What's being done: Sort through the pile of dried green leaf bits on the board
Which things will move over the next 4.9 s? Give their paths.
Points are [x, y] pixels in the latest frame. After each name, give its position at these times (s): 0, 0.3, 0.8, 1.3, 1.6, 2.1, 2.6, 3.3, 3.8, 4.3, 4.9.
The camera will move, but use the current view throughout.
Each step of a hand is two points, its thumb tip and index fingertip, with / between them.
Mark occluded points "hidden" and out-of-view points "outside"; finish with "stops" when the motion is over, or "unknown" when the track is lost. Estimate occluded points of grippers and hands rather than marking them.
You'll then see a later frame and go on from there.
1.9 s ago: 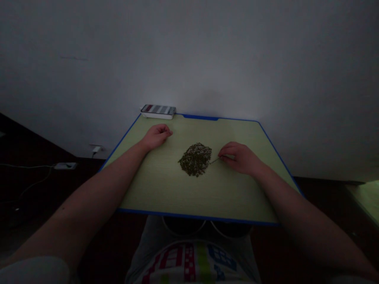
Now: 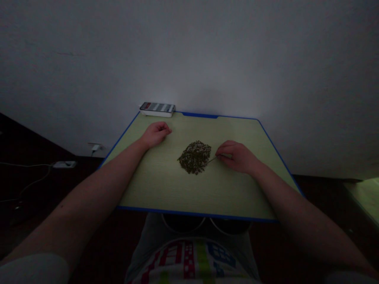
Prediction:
clear plastic protractor: [215, 158] [215, 161] [220, 162] [215, 166] [223, 170] [243, 172] [240, 169] [215, 158] [216, 163] [213, 175] [198, 188]
right hand: [220, 156]/[215, 158] [220, 158]/[216, 161] [225, 160]/[220, 162] [220, 164]/[214, 167] [231, 166]/[225, 172] [250, 165]/[242, 172] [244, 163]/[239, 166] [224, 156]/[217, 158] [225, 161]/[217, 164] [223, 177]/[220, 178] [207, 191]/[200, 183]

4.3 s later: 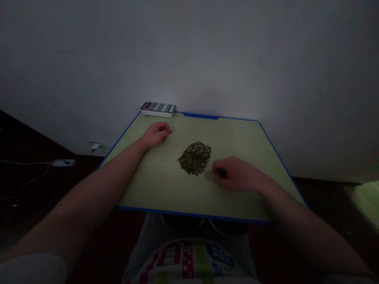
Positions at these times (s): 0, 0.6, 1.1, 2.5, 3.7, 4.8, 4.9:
clear plastic protractor: [213, 176] [198, 189] [184, 198] [211, 152] [223, 145] [225, 146] [226, 148]
right hand: [223, 178]/[220, 179] [207, 192]/[200, 184] [193, 204]/[184, 192] [216, 154]/[212, 157] [229, 144]/[225, 142] [233, 147]/[226, 138] [234, 149]/[226, 141]

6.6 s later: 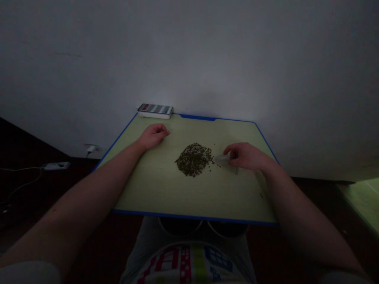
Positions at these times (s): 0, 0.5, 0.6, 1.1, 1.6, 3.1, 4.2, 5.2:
clear plastic protractor: [226, 162] [219, 170] [218, 172] [206, 192] [196, 195] [187, 202] [217, 144] [226, 158]
right hand: [232, 162]/[224, 157] [226, 168]/[216, 163] [225, 171]/[216, 166] [214, 189]/[204, 183] [203, 193]/[195, 186] [200, 205]/[188, 195] [222, 141]/[216, 141] [234, 156]/[225, 151]

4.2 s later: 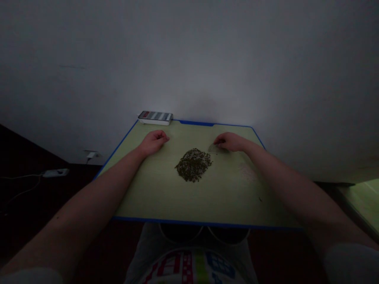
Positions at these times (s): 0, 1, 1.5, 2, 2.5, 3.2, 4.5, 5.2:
clear plastic protractor: [216, 149] [225, 162] [226, 161] [219, 152] [218, 157] [226, 162] [217, 148] [221, 162]
right hand: [221, 146]/[214, 145] [232, 161]/[223, 155] [234, 160]/[224, 155] [224, 151]/[217, 145] [223, 156]/[214, 151] [232, 161]/[223, 156] [221, 145]/[214, 140] [227, 160]/[217, 154]

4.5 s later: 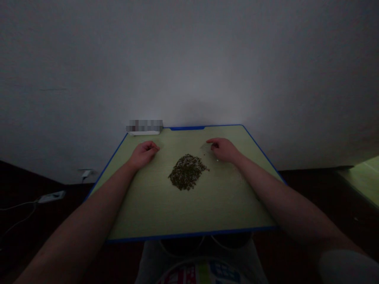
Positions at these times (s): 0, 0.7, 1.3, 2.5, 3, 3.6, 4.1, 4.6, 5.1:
clear plastic protractor: [210, 151] [215, 165] [223, 168] [217, 172] [215, 172] [216, 175] [217, 174] [215, 177] [214, 175]
right hand: [213, 147]/[206, 143] [221, 163]/[210, 157] [227, 165]/[218, 163] [221, 168]/[212, 166] [218, 169]/[208, 166] [221, 171]/[210, 170] [222, 170]/[213, 168] [219, 172]/[209, 171] [219, 171]/[209, 170]

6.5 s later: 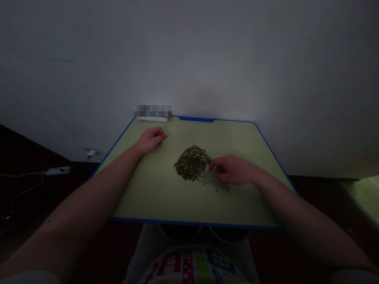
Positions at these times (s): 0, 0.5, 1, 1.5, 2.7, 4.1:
clear plastic protractor: [214, 178] [211, 183] [223, 189] [208, 193] [191, 194] [185, 213]
right hand: [221, 175]/[209, 172] [216, 178]/[205, 175] [230, 184]/[225, 182] [217, 188]/[215, 188] [197, 190]/[192, 185] [193, 212]/[186, 207]

